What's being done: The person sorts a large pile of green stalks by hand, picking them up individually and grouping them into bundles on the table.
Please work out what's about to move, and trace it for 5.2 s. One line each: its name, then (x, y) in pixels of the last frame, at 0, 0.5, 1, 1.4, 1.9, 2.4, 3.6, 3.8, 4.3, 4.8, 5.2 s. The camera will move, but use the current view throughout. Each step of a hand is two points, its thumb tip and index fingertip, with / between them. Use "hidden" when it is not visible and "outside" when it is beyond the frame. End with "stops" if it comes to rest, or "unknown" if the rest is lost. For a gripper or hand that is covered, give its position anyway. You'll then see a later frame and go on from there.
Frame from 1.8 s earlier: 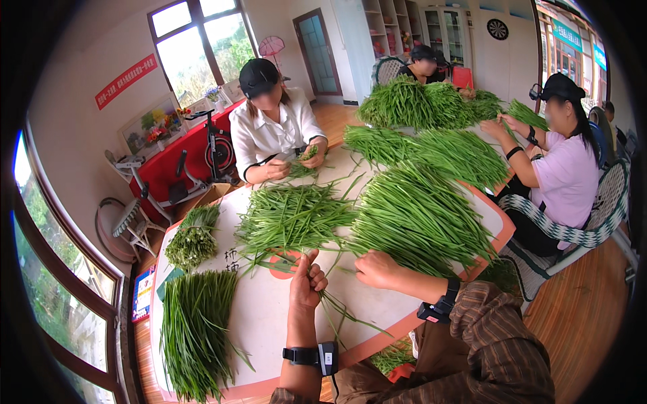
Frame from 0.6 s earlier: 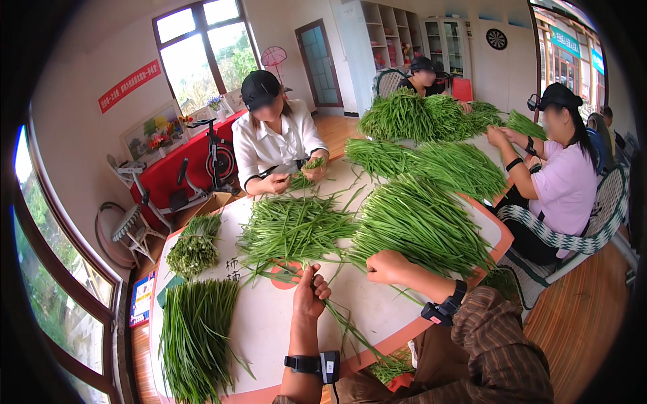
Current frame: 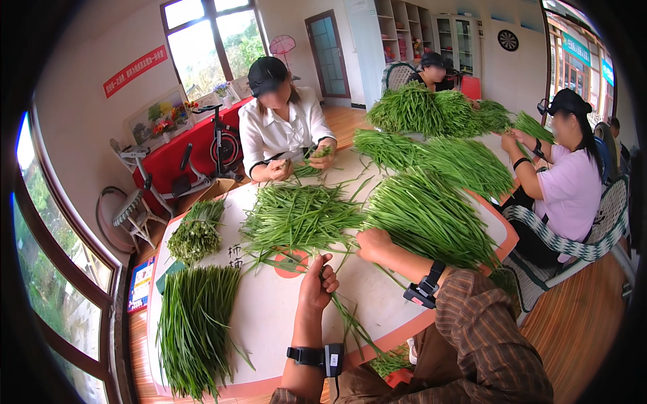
single green stalk: (384, 270) (385, 242) (385, 202) (370, 291) hidden hidden hidden hidden hidden hidden hidden
left hand: (318, 256)/(329, 257) (321, 258)/(331, 260) (321, 257)/(331, 258) (326, 259)/(337, 256) (334, 257)/(348, 262) (317, 257)/(328, 258) (335, 260)/(341, 259) (342, 263)/(349, 265) (346, 267)/(352, 272) (331, 258)/(340, 260) (344, 266)/(353, 271)
right hand: (360, 251)/(363, 246) (360, 242)/(362, 241) (378, 172)/(377, 169) (334, 252)/(335, 253) (326, 248)/(320, 248) (381, 251)/(386, 243) (349, 266)/(353, 263) (347, 254)/(351, 253) (356, 261)/(361, 257) (365, 278)/(371, 283) (331, 249)/(330, 243)

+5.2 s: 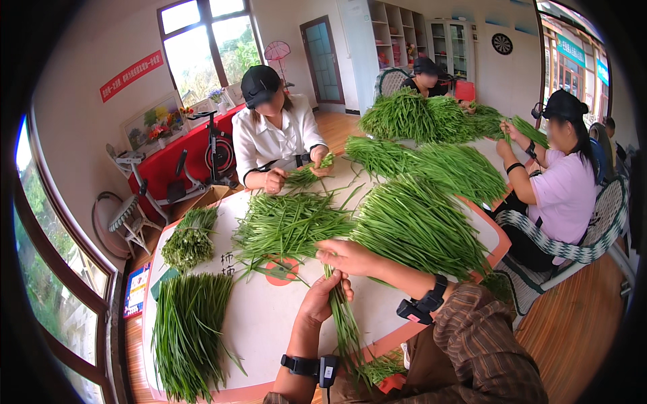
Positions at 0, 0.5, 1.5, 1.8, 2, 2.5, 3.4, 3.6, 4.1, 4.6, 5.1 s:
left hand: (333, 272)/(342, 278) (325, 266)/(332, 268) (314, 264)/(320, 264) (315, 264)/(324, 264) (315, 264)/(325, 266) (309, 263)/(320, 265) (318, 265)/(326, 265) (317, 265)/(325, 265) (320, 265)/(327, 266) stops
right hand: (320, 256)/(320, 249) (355, 265)/(360, 260) (353, 267)/(361, 260) (351, 265)/(357, 261) (342, 276)/(345, 276) (363, 264)/(368, 260) (359, 262)/(362, 259) (361, 262)/(365, 259) (361, 258)/(364, 256) (360, 260)/(364, 257) (343, 273)/(347, 269)

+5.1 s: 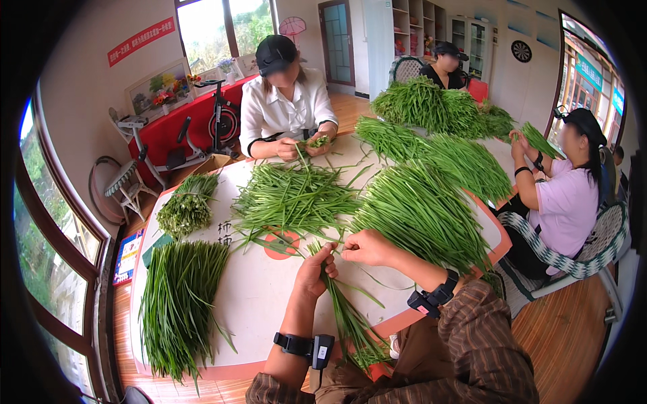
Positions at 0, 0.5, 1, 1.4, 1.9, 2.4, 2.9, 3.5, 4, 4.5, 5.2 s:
bunch of green stalks: (344, 309) (343, 304) (342, 310) (345, 310) (344, 309) (344, 303) (342, 304) (340, 302) (330, 283) (342, 308) (343, 311)
left hand: (326, 245)/(334, 245) (323, 244)/(330, 244) (330, 247)/(338, 246) (329, 246)/(339, 246) (328, 245)/(338, 247) (335, 250)/(346, 256) (328, 246)/(336, 248) (323, 245)/(331, 245) (287, 241)/(296, 242) (333, 249)/(343, 251) (350, 259)/(357, 262)
right hand: (345, 253)/(349, 250) (373, 241)/(379, 238) (366, 249)/(368, 250) (356, 256)/(358, 256) (343, 263)/(352, 270) (310, 237)/(314, 247) (354, 240)/(358, 236) (344, 260)/(345, 254) (367, 257)/(371, 252) (347, 240)/(351, 245) (361, 248)/(360, 252)

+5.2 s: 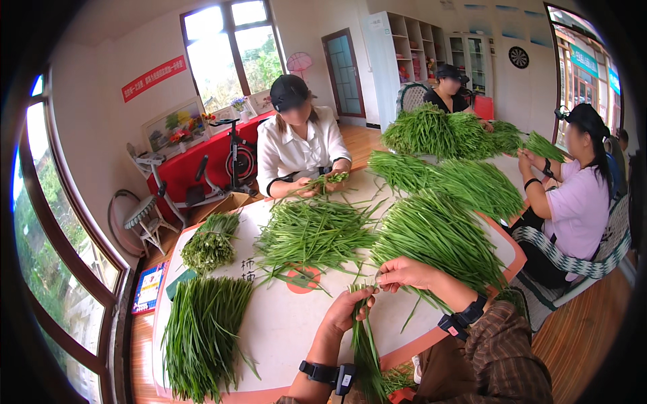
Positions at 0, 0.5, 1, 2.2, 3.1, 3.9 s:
bunch of green stalks: (363, 338) (361, 340) (362, 338) (361, 331) (365, 322) (365, 332)
left hand: (368, 289)/(375, 292) (370, 289)/(378, 294) (369, 291)/(378, 293) (340, 279)/(348, 279) (337, 277)/(345, 278) (351, 279)/(356, 276)
right hand: (378, 278)/(378, 282) (376, 282)/(377, 284) (380, 276)/(377, 280) (399, 269)/(403, 267) (389, 274)/(394, 271) (375, 284)/(378, 281)

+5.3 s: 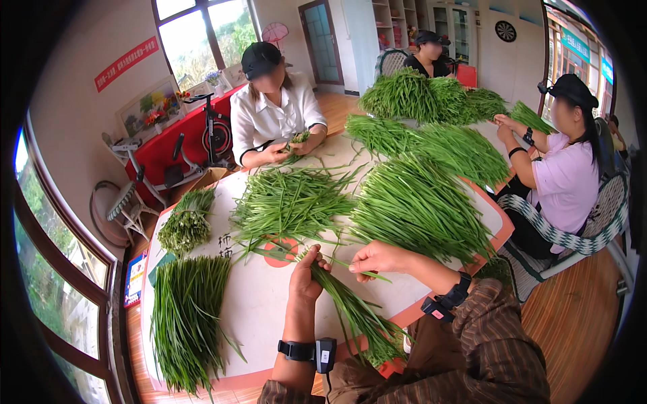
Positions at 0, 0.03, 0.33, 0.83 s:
left hand: (313, 247)/(317, 248) (308, 248)/(313, 248) (299, 246)/(304, 247) (316, 250)/(323, 247)
right hand: (354, 270)/(357, 276) (356, 271)/(359, 278) (375, 274)/(377, 280) (376, 243)/(380, 238)

